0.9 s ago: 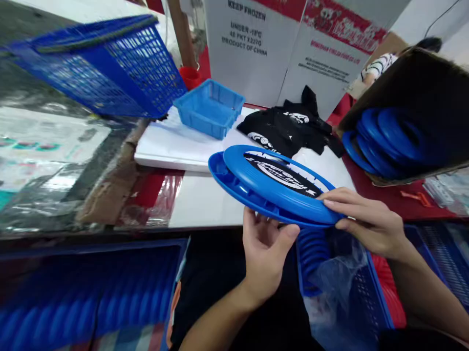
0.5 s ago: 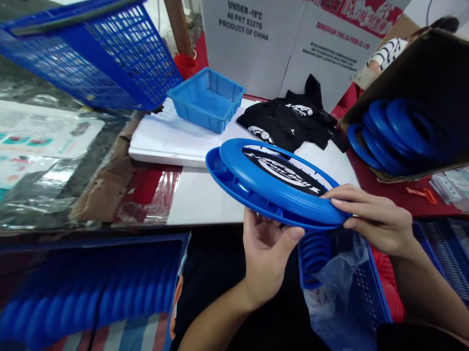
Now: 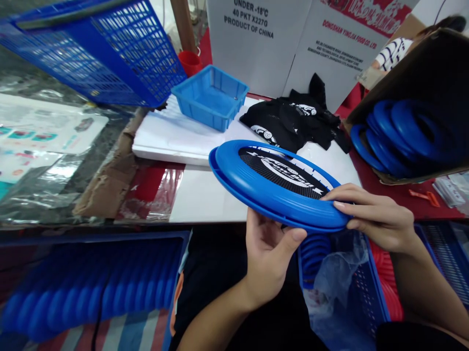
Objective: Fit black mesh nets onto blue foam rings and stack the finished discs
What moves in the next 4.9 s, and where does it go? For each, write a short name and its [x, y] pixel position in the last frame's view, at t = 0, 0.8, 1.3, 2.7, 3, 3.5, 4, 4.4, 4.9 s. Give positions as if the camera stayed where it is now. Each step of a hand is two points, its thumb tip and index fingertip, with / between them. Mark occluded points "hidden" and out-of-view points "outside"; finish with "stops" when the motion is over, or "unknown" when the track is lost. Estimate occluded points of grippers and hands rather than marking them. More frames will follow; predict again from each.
blue ring disc with black mesh net: [281, 182] [278, 183] [276, 183] [284, 183] [284, 183] [283, 183] [281, 182] [301, 206] [309, 244]
left hand: [305, 227]/[279, 197] [259, 205]/[265, 182] [257, 204]/[266, 189] [273, 207]/[273, 184] [266, 205]/[271, 186] [273, 201]/[260, 200] [261, 201]/[242, 190] [262, 229]/[245, 200] [268, 259]/[289, 232]
right hand: [344, 225]/[335, 207] [328, 227]/[315, 210] [330, 224]/[319, 207] [341, 225]/[331, 208] [330, 226]/[318, 213] [299, 232]/[288, 228] [290, 234]/[276, 232] [324, 183]/[331, 153] [337, 239]/[324, 226]

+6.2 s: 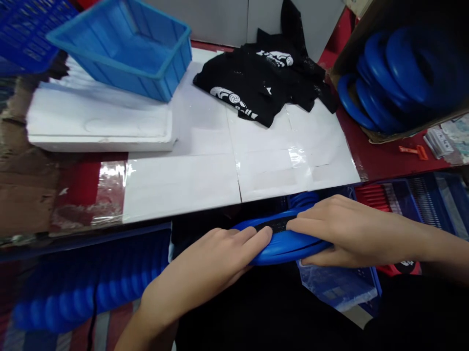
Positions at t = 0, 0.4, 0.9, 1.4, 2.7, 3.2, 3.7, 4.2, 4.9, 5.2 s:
blue ring disc with black mesh net: [277, 240] [275, 242] [282, 235] [275, 243] [270, 243] [268, 243] [265, 240] [269, 240] stops
left hand: [250, 252]/[268, 240] [251, 256]/[264, 243] [269, 255]/[279, 243] [273, 273]/[266, 233] [253, 254]/[258, 231] [255, 249]/[256, 232] [251, 242]/[257, 229] [271, 254]/[266, 232] [282, 259]/[268, 227] [278, 250]/[271, 228]
right hand: [302, 259]/[296, 241] [287, 254]/[289, 233] [296, 239]/[299, 226] [299, 267]/[294, 226] [291, 272]/[281, 237] [288, 287]/[267, 240] [281, 271]/[271, 234] [275, 266]/[270, 238] [284, 241]/[275, 219] [282, 244]/[278, 225]

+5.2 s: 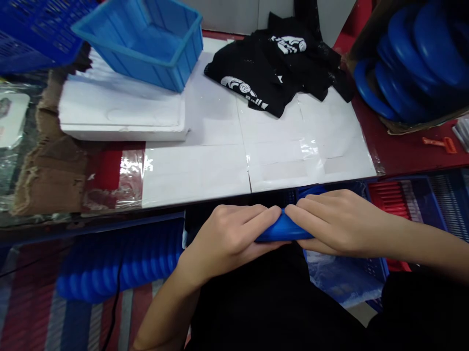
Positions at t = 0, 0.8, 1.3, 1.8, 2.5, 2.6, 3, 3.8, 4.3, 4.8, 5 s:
blue ring disc with black mesh net: [282, 227] [275, 217] [267, 219] [268, 228] [278, 245] [278, 246] [280, 239] [283, 238] [289, 243] [292, 240] [286, 241]
left hand: [289, 238]/[282, 215] [248, 234]/[253, 204] [247, 240]/[251, 206] [228, 236]/[234, 215] [264, 272]/[264, 226] [270, 283]/[263, 227] [274, 268]/[272, 227] [272, 280]/[273, 224] [283, 302]/[278, 227] [284, 281]/[288, 229] [231, 283]/[252, 225]
right hand: [293, 232]/[288, 214] [302, 222]/[290, 196] [308, 218]/[296, 210] [314, 226]/[299, 211] [299, 298]/[294, 229] [296, 293]/[292, 231] [297, 265]/[295, 246] [310, 239]/[307, 221] [308, 280]/[313, 233] [306, 277]/[309, 228] [325, 289]/[314, 227]

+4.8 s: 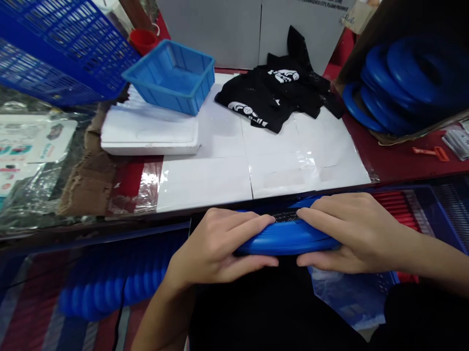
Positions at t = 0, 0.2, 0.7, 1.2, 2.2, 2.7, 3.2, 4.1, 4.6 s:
left hand: [279, 266]/[282, 222] [234, 267]/[252, 219] [279, 258]/[287, 220] [248, 252]/[258, 219] [274, 255]/[284, 223] [286, 253]/[293, 221] [284, 250]/[289, 224] [294, 245]/[299, 219] [204, 219]/[202, 223]
right hand: [298, 263]/[302, 225] [315, 274]/[306, 223] [303, 251]/[300, 224] [316, 241]/[307, 217] [302, 261]/[296, 224] [304, 248]/[301, 227] [304, 245]/[302, 226] [299, 247]/[293, 219] unknown

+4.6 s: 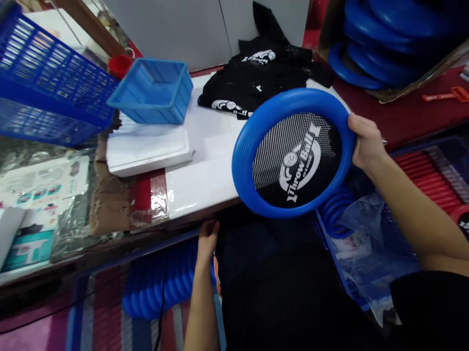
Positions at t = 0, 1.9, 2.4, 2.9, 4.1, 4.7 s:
blue ring disc with black mesh net: hidden [285, 166] [283, 166] [282, 166] [280, 157] [306, 97]
left hand: [218, 218]/[217, 222] [285, 195]/[295, 192] [301, 249]/[306, 237] [240, 105]/[237, 104] [246, 119]/[253, 121] [231, 107]/[245, 116]

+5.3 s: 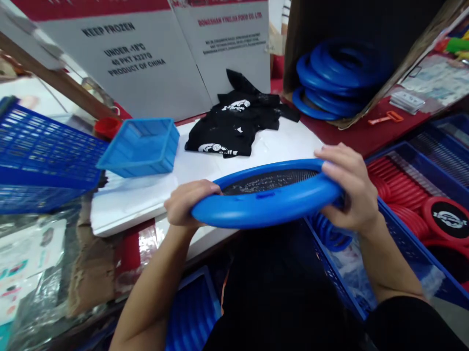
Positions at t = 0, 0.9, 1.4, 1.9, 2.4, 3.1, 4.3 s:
blue ring disc with black mesh net: [270, 193] [282, 190] [268, 195] [266, 193] [269, 189] [257, 208] [260, 203]
left hand: [211, 204]/[213, 189] [279, 234]/[284, 199] [275, 235]/[271, 208] [252, 233]/[255, 200] [265, 219]/[267, 196] [224, 232]/[209, 201] [259, 245]/[271, 204]
right hand: [308, 206]/[318, 168] [327, 223]/[320, 192] [286, 240]/[284, 209] [277, 233]/[276, 200] [278, 220]/[281, 193] [293, 238]/[289, 192] [293, 224]/[285, 190]

